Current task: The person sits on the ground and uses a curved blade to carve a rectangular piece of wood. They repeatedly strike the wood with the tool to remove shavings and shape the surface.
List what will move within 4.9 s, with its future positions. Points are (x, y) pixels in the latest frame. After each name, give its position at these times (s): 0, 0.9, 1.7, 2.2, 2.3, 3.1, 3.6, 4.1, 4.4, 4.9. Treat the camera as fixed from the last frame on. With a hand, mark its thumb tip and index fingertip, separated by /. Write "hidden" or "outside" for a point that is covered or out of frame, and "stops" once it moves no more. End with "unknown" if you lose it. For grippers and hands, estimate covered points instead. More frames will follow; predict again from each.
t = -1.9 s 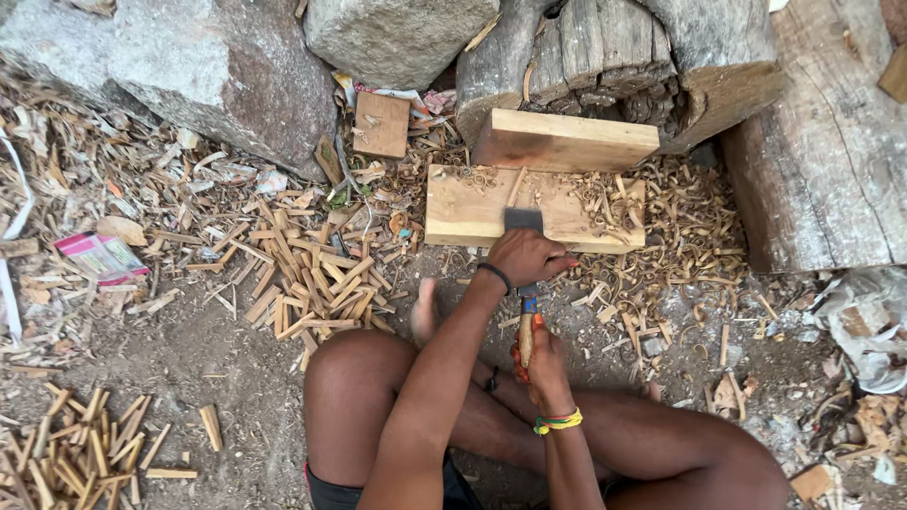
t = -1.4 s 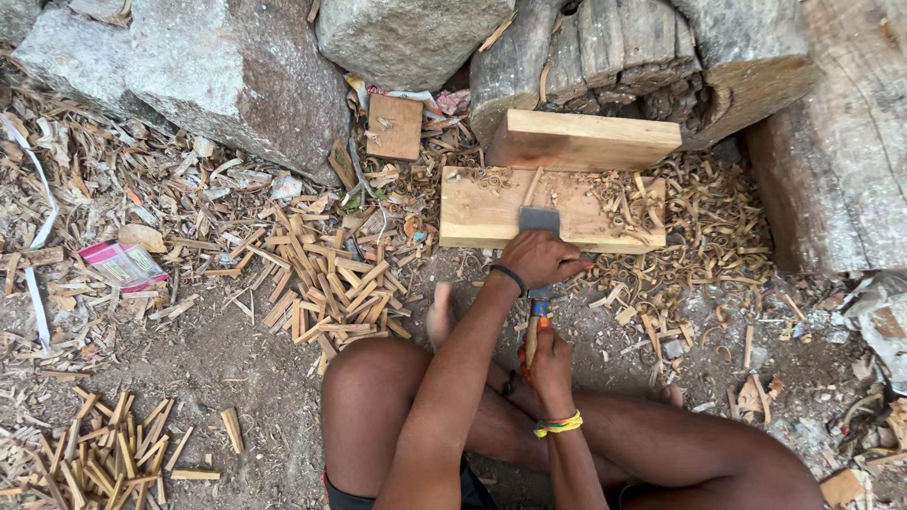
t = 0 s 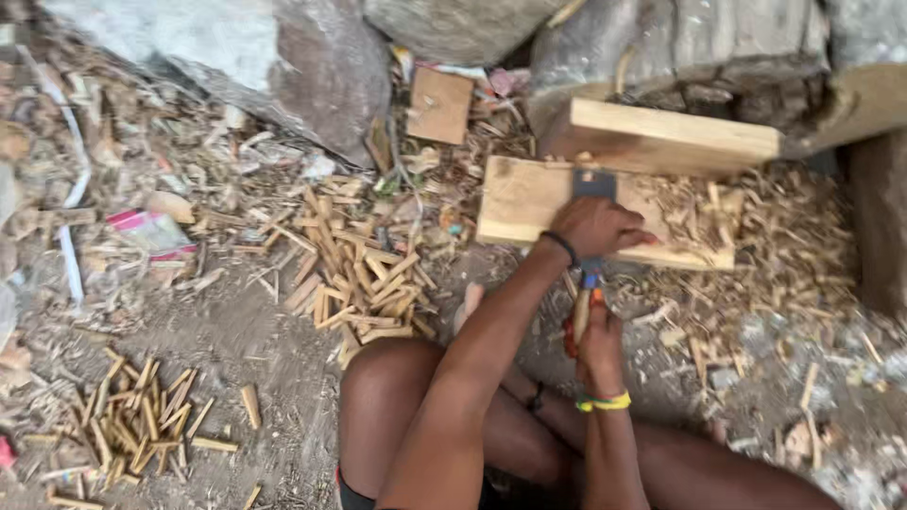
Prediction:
wide-bladed chisel with wooden handle: (591, 258) (616, 286) (615, 294) (570, 290) (569, 284) (576, 297) (701, 346) (614, 311) stops
small thin wooden stick: hidden (548, 178) (561, 188) (571, 186) (571, 186) (571, 186) (571, 186) (565, 195) stops
left hand: (647, 242)/(624, 240) (557, 196)/(549, 181) (578, 205)/(544, 208) (648, 317)/(630, 275) (645, 305)/(620, 273) (633, 320)/(618, 296) (567, 250)/(554, 210) (569, 246)/(568, 223) (570, 249)/(570, 213) (562, 235)/(562, 197)
right hand: (602, 296)/(576, 316) (615, 330)/(592, 339) (616, 340)/(592, 350) (581, 332)/(552, 349) (580, 324)/(553, 345) (596, 331)/(566, 342) (661, 380)/(648, 390) (609, 361)/(590, 362) (621, 360)/(597, 363) (615, 352)/(597, 357)

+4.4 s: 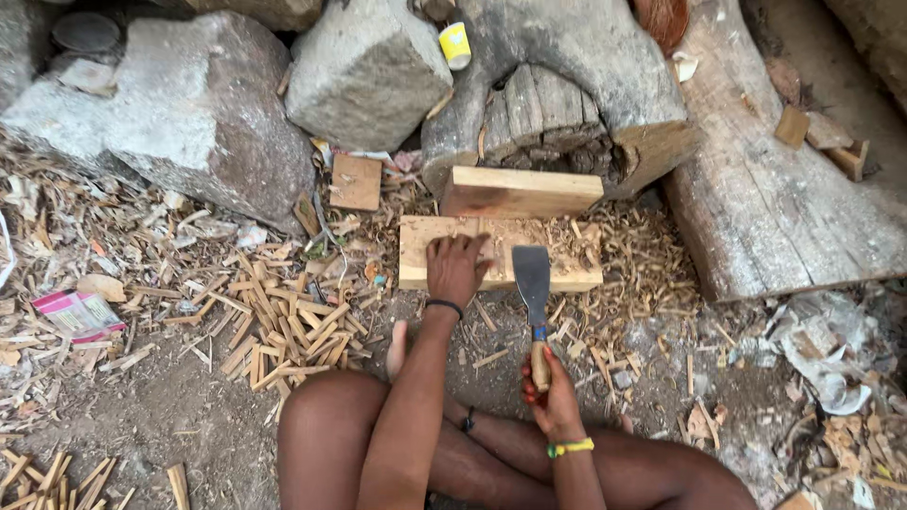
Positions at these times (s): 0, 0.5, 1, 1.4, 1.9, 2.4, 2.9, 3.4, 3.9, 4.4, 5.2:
wide-bladed chisel with wooden handle: (536, 310) (538, 306) (534, 311) (530, 311) (523, 311) (510, 309) (507, 311) (505, 305) (502, 277) (502, 282) (545, 313)
left hand: (491, 262)/(486, 234) (483, 253)/(477, 222) (489, 256)/(482, 237) (481, 249)/(470, 238) (558, 304)/(557, 259) (558, 295)/(547, 290) (554, 289)/(536, 293) (548, 281)/(537, 279) (543, 255)/(531, 258) (526, 264)/(520, 261) (479, 256)/(467, 240)
right hand: (550, 349)/(532, 358) (544, 345)/(532, 355) (542, 350)/(529, 361) (533, 351)/(523, 362) (542, 353)/(524, 360) (531, 348)/(514, 359) (526, 353)/(509, 368) (517, 345)/(502, 357) (512, 314)/(498, 331) (519, 315)/(501, 331) (550, 354)/(536, 360)

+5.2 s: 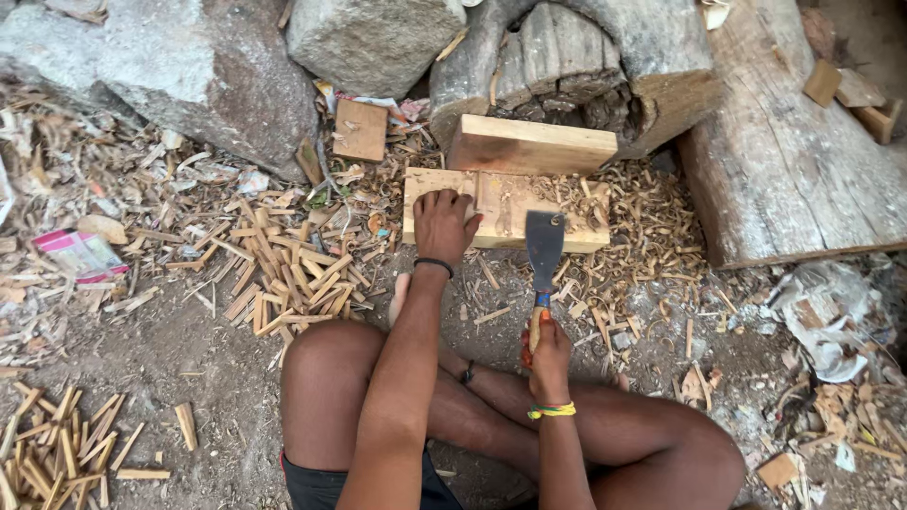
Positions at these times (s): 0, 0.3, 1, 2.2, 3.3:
wide-bladed chisel with wooden handle: (543, 278) (535, 281) (510, 282) (498, 268) (519, 277)
left hand: (478, 218)/(467, 200) (475, 214)/(466, 198) (558, 272)/(542, 270) (539, 248)/(531, 246) (568, 271)/(545, 265)
right hand: (545, 318)/(531, 324) (546, 320)/(531, 329) (527, 321)/(508, 333) (507, 306)/(494, 323) (536, 315)/(518, 336)

